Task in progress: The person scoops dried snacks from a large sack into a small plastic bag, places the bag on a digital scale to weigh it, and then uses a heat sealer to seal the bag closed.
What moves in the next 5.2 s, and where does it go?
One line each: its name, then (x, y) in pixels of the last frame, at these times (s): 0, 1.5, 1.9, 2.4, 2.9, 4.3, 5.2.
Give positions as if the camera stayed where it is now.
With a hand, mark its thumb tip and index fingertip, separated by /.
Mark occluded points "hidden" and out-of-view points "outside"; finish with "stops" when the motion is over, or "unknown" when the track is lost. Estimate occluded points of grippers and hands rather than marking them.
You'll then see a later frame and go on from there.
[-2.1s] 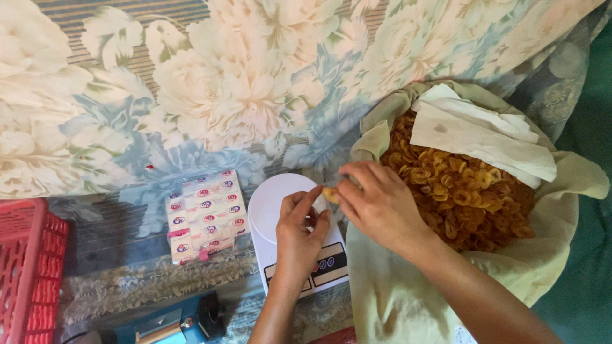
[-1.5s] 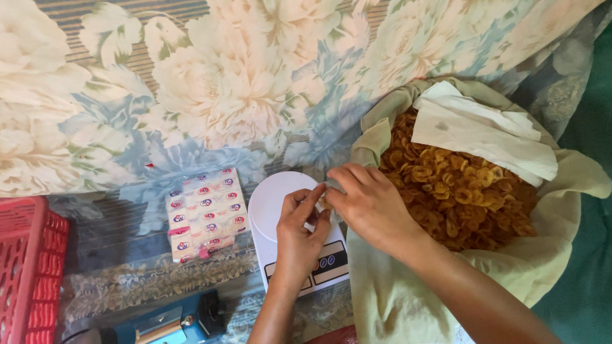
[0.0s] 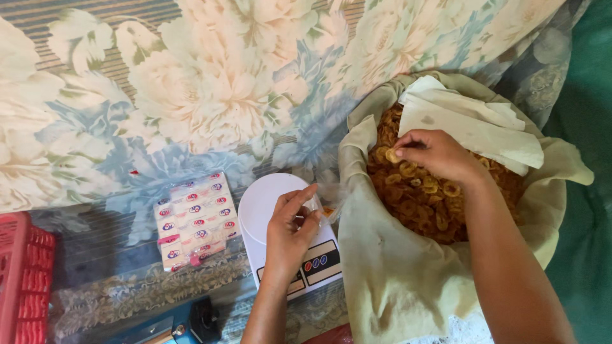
small clear plastic bag: (325, 203) (320, 199) (322, 202) (321, 203) (312, 209) (327, 204) (316, 214)
pinch of banana chips: (393, 155) hidden (388, 158) (358, 174) (317, 197) hidden hidden
left hand: (319, 216)/(315, 188) (311, 212)/(303, 185) (315, 214)/(308, 187) (315, 216)/(308, 188) (306, 213)/(301, 187) (311, 226)/(271, 179) (290, 203)/(313, 197)
right hand: (399, 154)/(396, 151) (395, 160)/(383, 144) (396, 160)/(401, 151) (398, 180)/(390, 169) (324, 203)/(320, 189) (345, 191)/(345, 182) (403, 155)/(395, 146)

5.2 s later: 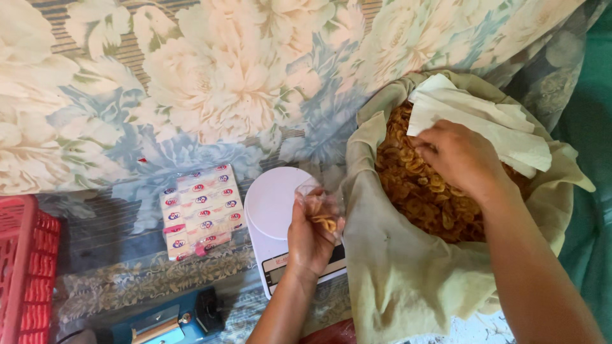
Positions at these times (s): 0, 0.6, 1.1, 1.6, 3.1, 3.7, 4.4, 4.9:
right hand: (414, 154)/(407, 144) (418, 166)/(414, 157) (415, 169)/(409, 160) (411, 165)/(406, 159) (399, 173)/(397, 159) (376, 169)/(383, 160) (402, 150)/(399, 146) (400, 160)/(397, 154)

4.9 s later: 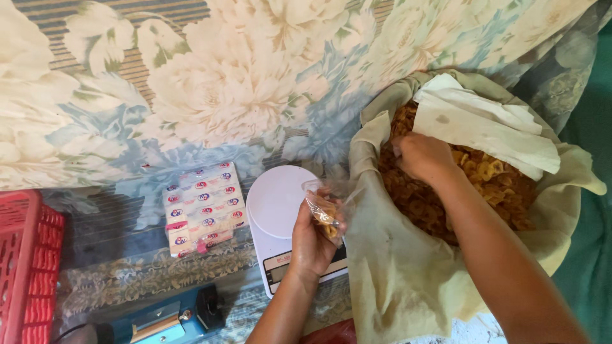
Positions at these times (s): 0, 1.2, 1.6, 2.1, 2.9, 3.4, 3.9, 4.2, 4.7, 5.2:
golden banana chip: hidden hidden hidden hidden hidden hidden hidden (400, 172) (350, 178) hidden
left hand: (307, 194)/(327, 192) (311, 194)/(328, 194) (310, 195)/(328, 192) (302, 196)/(319, 191) (289, 196)/(310, 186) (293, 196)/(312, 188) (293, 196)/(313, 188) (294, 196)/(314, 187) (294, 198)/(308, 189) (285, 200)/(312, 191)
right hand: (404, 159)/(401, 154) (403, 152)/(401, 149) (400, 166)/(401, 159) (387, 151)/(383, 145) (401, 160)/(397, 154) (408, 172)/(401, 166) (404, 179)/(402, 172) (415, 169)/(416, 162) (365, 178)/(370, 171) (354, 163)/(351, 157)

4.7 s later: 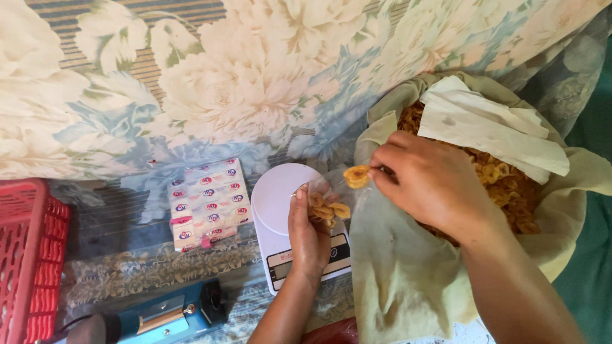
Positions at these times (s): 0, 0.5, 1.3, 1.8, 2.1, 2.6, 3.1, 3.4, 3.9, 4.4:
golden banana chip: hidden hidden hidden (398, 140) (346, 189) hidden hidden hidden hidden hidden
right hand: (373, 176)/(378, 169) (361, 161)/(358, 154) (398, 165)/(401, 156) (405, 149)/(402, 148) (352, 200)/(355, 192) (408, 159)/(406, 156) (412, 171)/(408, 163) (399, 144)/(402, 138) (359, 166)/(355, 160) (398, 166)/(394, 154)

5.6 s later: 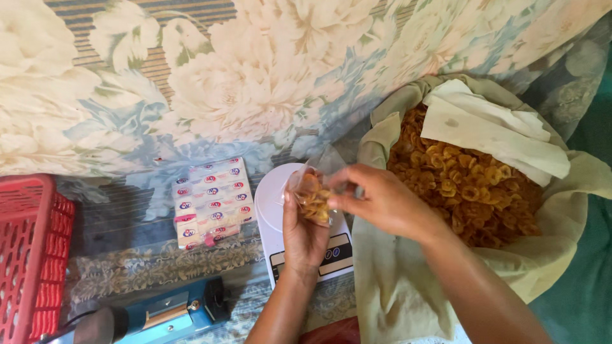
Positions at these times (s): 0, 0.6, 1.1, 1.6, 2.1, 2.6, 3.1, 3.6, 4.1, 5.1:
small clear plastic bag: (315, 189) (319, 177) (316, 186) (316, 182) (319, 186) (319, 183) (314, 187) (319, 189) (322, 189) (324, 197)
left hand: (285, 194)/(300, 171) (322, 198)/(308, 176) (316, 208)/(297, 172) (315, 206)/(300, 173) (314, 208)/(298, 173) (325, 215)/(303, 174) (321, 211)/(307, 179) (327, 212)/(313, 184) (327, 213)/(316, 188) (330, 218)/(321, 196)
right hand: (334, 203)/(335, 180) (343, 165)/(338, 157) (331, 205)/(326, 185) (340, 185)/(335, 181) (341, 185)/(337, 184) (343, 176)/(337, 172) (418, 157)/(417, 155) (406, 150)/(406, 126) (412, 146)/(413, 137) (420, 161)/(420, 156)

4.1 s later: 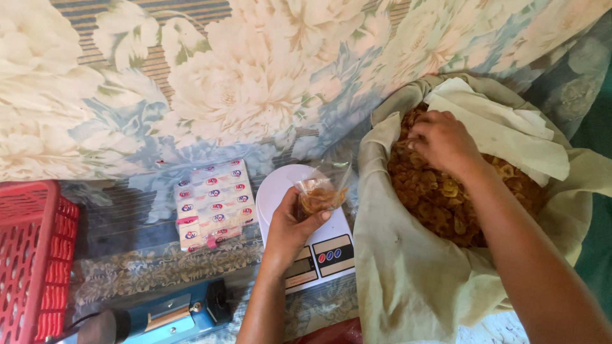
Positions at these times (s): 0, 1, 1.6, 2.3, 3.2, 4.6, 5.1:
small clear plastic bag: (323, 189) (325, 197) (326, 197) (325, 199) (330, 201) (325, 194) (325, 203)
golden banana chip: hidden hidden hidden hidden hidden (405, 126) (322, 201)
right hand: (412, 146)/(414, 137) (420, 161)/(421, 157) (420, 152)/(420, 144) (337, 193)/(338, 185) (346, 188)/(352, 183) (412, 125)/(413, 114) (334, 199)/(332, 190)

